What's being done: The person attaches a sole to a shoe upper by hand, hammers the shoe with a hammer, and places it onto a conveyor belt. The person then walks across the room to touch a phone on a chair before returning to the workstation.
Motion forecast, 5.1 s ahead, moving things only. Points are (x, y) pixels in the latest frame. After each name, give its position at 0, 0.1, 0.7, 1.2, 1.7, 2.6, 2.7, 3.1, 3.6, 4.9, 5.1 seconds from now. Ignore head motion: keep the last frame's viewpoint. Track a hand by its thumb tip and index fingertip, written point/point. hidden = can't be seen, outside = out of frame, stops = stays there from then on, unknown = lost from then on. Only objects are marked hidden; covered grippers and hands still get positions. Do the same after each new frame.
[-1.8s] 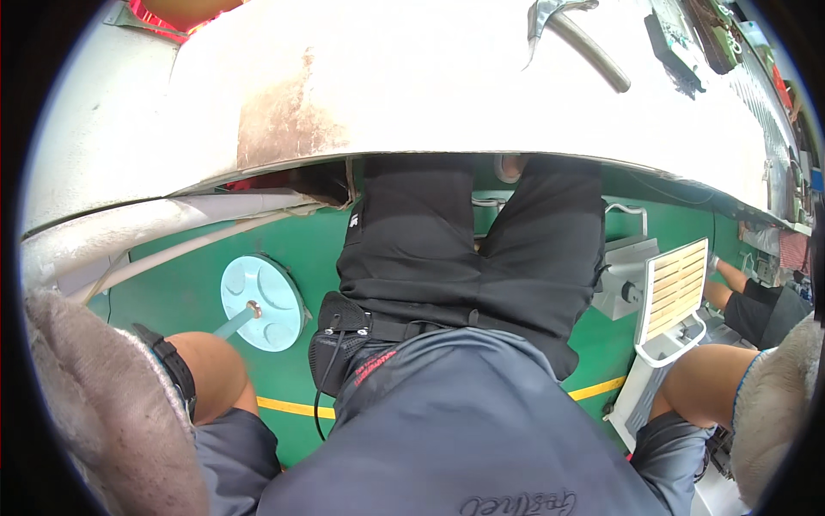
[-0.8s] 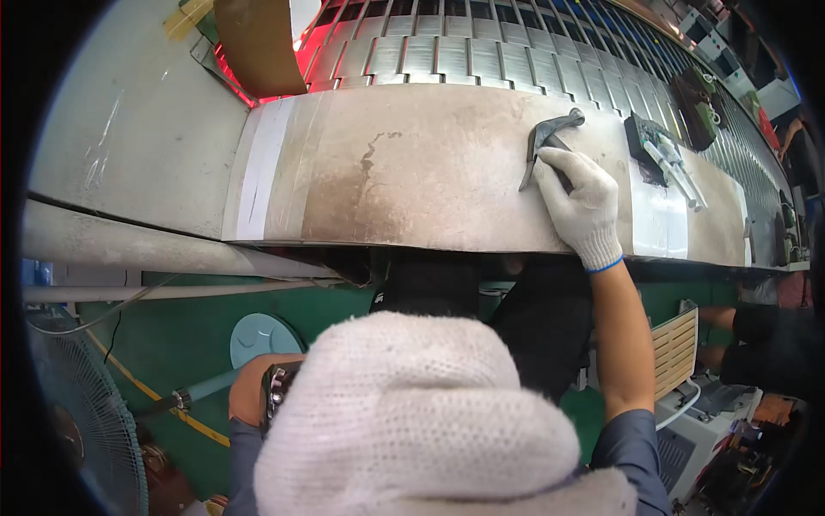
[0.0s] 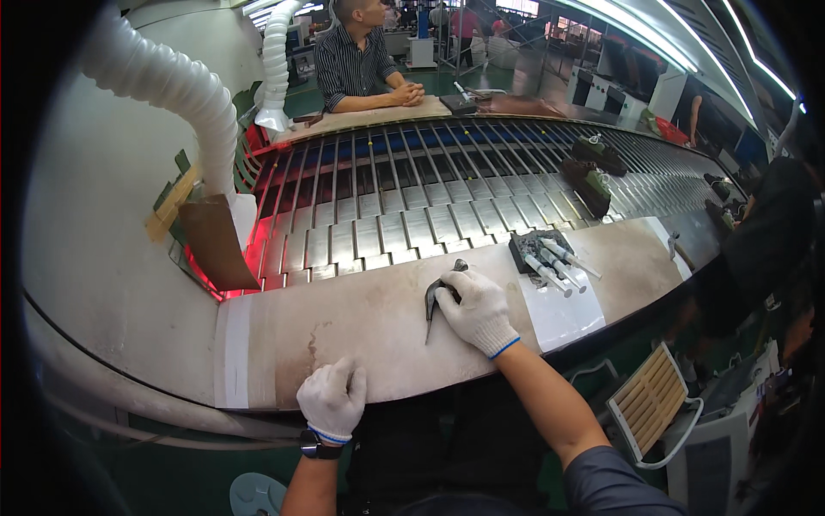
claw hammer: (445, 290) (445, 290) (441, 293) (440, 289) (436, 288) (429, 288) (427, 288) (424, 289) (419, 290) (410, 293) (408, 293)
left hand: (357, 366)/(350, 361) (357, 367)/(350, 361) (351, 350)/(341, 340) (349, 348)/(338, 337) (347, 349)/(335, 337) (342, 349)/(331, 336) (341, 349)/(330, 337) (338, 348)/(327, 337) (334, 348)/(324, 337) (326, 350)/(316, 339) (325, 351)/(315, 340)
right hand: (443, 287)/(448, 280) (442, 287)/(448, 282) (439, 287)/(443, 281) (437, 285)/(442, 281) (434, 286)/(437, 280) (431, 286)/(434, 279) (429, 286)/(433, 280) (427, 286)/(431, 280) (423, 288)/(427, 281) (412, 290)/(417, 285) (411, 290)/(415, 286)

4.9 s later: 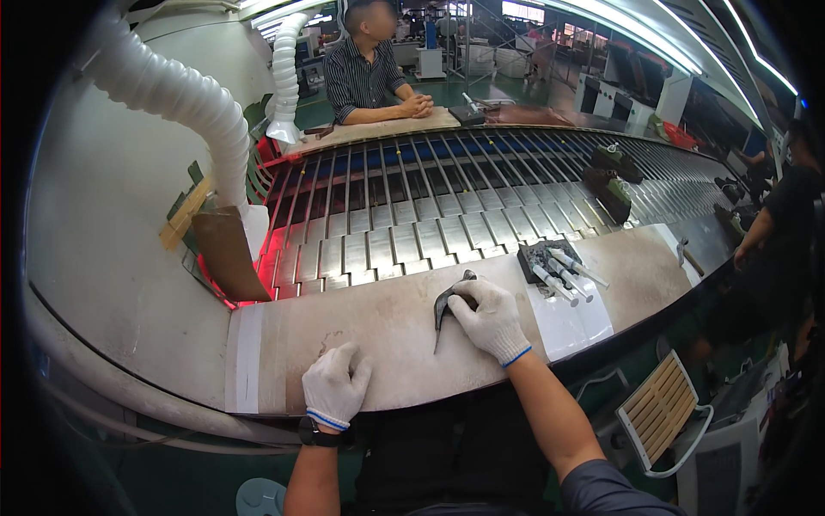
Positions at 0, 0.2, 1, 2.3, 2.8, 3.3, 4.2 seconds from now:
claw hammer: (454, 298) (452, 298) (446, 301) (439, 300) (437, 300) (433, 302) (427, 300)
left hand: (366, 358)/(355, 347) (365, 358)/(354, 348) (359, 360)/(350, 349) (351, 359)/(341, 349) (348, 360)/(339, 349) (347, 359)/(336, 349) (340, 359)/(329, 348)
right hand: (454, 295)/(457, 291) (453, 296)/(456, 291) (449, 297)/(452, 291) (440, 297)/(444, 292) (438, 299)/(442, 294) (437, 299)/(440, 292) (427, 301)/(431, 295)

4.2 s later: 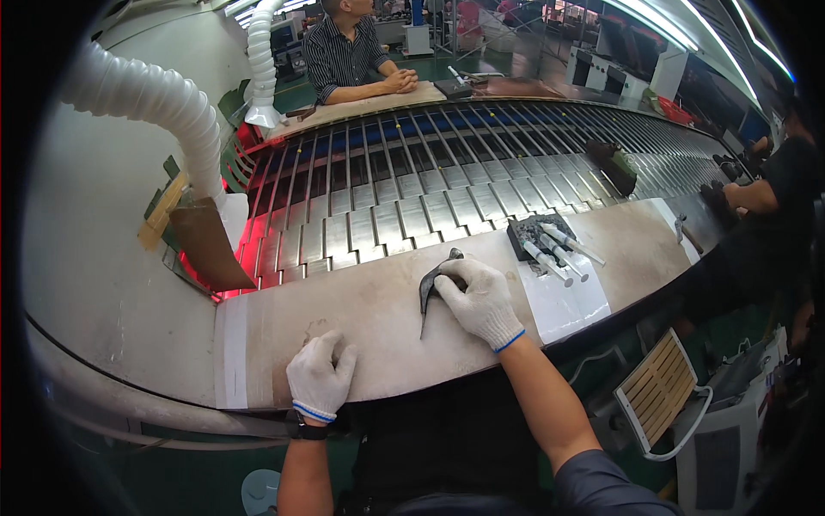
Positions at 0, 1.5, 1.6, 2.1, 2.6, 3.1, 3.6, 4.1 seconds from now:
claw hammer: (441, 277) (429, 285) (429, 284) (425, 283) (423, 284) (418, 283) (417, 285) (401, 288)
left hand: (351, 346)/(339, 334) (344, 350)/(332, 339) (343, 348)/(331, 338) (339, 348)/(328, 337) (339, 349)/(326, 338) (334, 348)/(323, 337) stops
right hand: (441, 278)/(444, 272) (434, 281)/(437, 273) (433, 280)/(437, 273) (430, 280)/(433, 274) (426, 281)/(430, 276) (423, 281)/(427, 274) stops

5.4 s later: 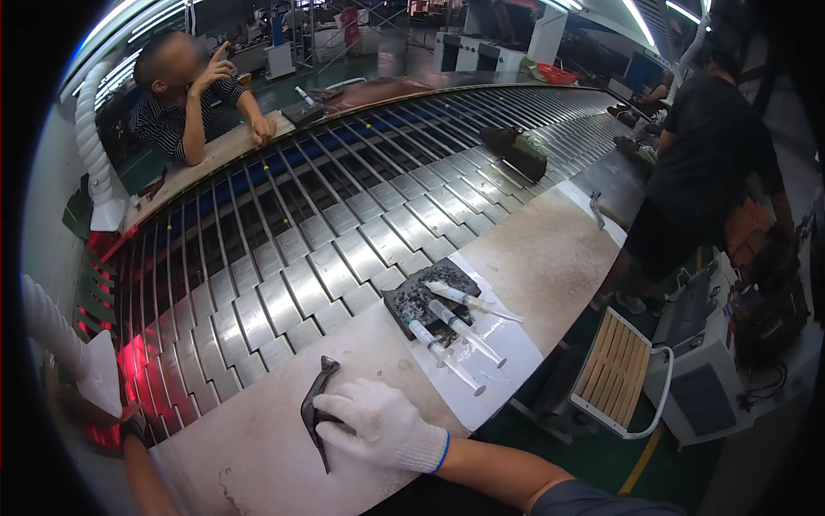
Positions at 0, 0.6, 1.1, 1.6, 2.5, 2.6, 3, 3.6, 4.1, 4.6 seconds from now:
claw hammer: (317, 412) (318, 409) (352, 383) (370, 382) stops
dark brown rubber sole: hidden hidden (221, 362) (262, 381) (258, 388) (257, 387) (260, 388) (260, 383) (268, 369) (255, 373)
left hand: (131, 395)/(129, 401) (161, 361)/(158, 346) (215, 400)/(212, 364) (269, 425)/(265, 387) (270, 444)/(255, 395) (270, 446)/(256, 395) (273, 447)/(259, 399) (228, 404)/(215, 376) (145, 297)/(131, 305) (132, 308)/(114, 314)
right hand: (328, 422)/(324, 399) (328, 408)/(326, 389) (340, 396)/(344, 367) (241, 371)/(267, 355) (238, 385)/(256, 375) (239, 385)/(258, 376) (239, 390)/(260, 374) (244, 382)/(261, 380) (248, 380)/(266, 387) (252, 394)/(262, 388)

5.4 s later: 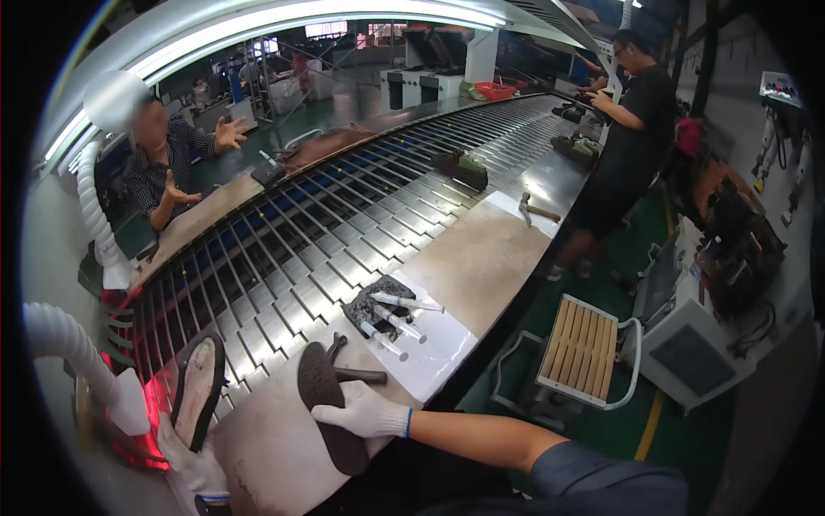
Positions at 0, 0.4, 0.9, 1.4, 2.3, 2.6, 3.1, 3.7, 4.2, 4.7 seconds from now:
dark brown rubber sole: (330, 408) (327, 409) (324, 408) (333, 405) (345, 396) (325, 416) (273, 490) (254, 494) stops
brown laced shoe upper: (197, 392) (246, 469) (246, 471) (251, 477) (234, 468) (240, 476) (201, 492) (208, 484) stops
left hand: (199, 435)/(157, 411) (254, 510)/(212, 487) (250, 508)/(212, 487) (228, 491)/(199, 467) (193, 440)/(167, 409) (207, 447)/(179, 409) (180, 507)/(200, 437) outside/(214, 440) outside/(213, 440) (230, 513)/(219, 445)
right hand: (311, 405)/(311, 401) (315, 405)/(312, 396) (314, 404)/(315, 394) (318, 401)/(312, 371) (338, 372)/(329, 358) (327, 411)/(310, 406) (288, 507)/(269, 493) stops

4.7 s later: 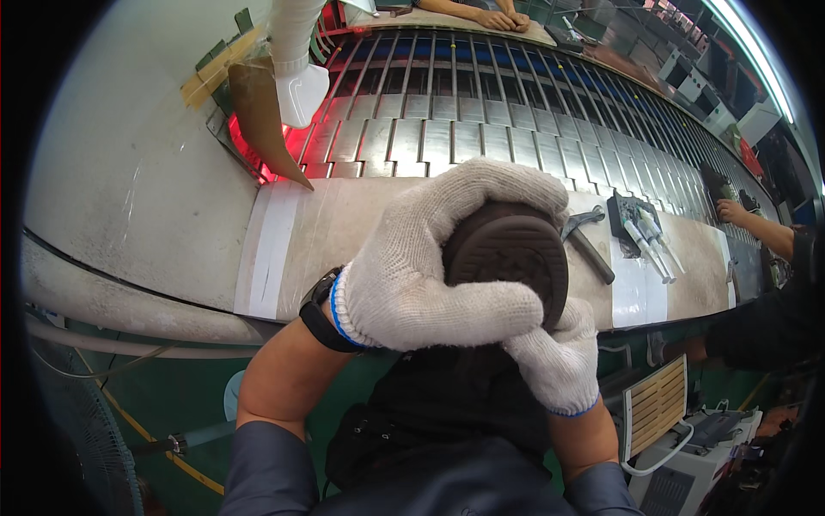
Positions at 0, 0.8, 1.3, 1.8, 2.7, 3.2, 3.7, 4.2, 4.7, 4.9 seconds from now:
dark brown rubber sole: (507, 277) (540, 235) (542, 235) (487, 285) (420, 323) (387, 320) (373, 325) (502, 299) (493, 321) (512, 304)
brown laced shoe upper: (483, 215) (483, 244) (484, 247) (437, 286) (435, 279) (398, 279) (386, 293) (476, 264) (466, 276) (465, 253)
left hand: (547, 295)/(542, 191) (514, 100)/(550, 115) (528, 120)/(547, 115) (455, 224)/(494, 168) (399, 288)/(399, 248) (371, 298)/(349, 248) (378, 332)/(343, 280) (384, 319)/(360, 296) (516, 277)/(519, 216) (509, 247)/(508, 179)
right hand: (499, 324)/(486, 296) (562, 214)/(522, 207) (555, 212)/(529, 197) (515, 298)/(495, 276) (437, 342)/(441, 324) (422, 330)/(430, 316) (400, 337)/(412, 327) (448, 322)/(468, 313) (547, 336)/(552, 319) (551, 308)/(561, 286)

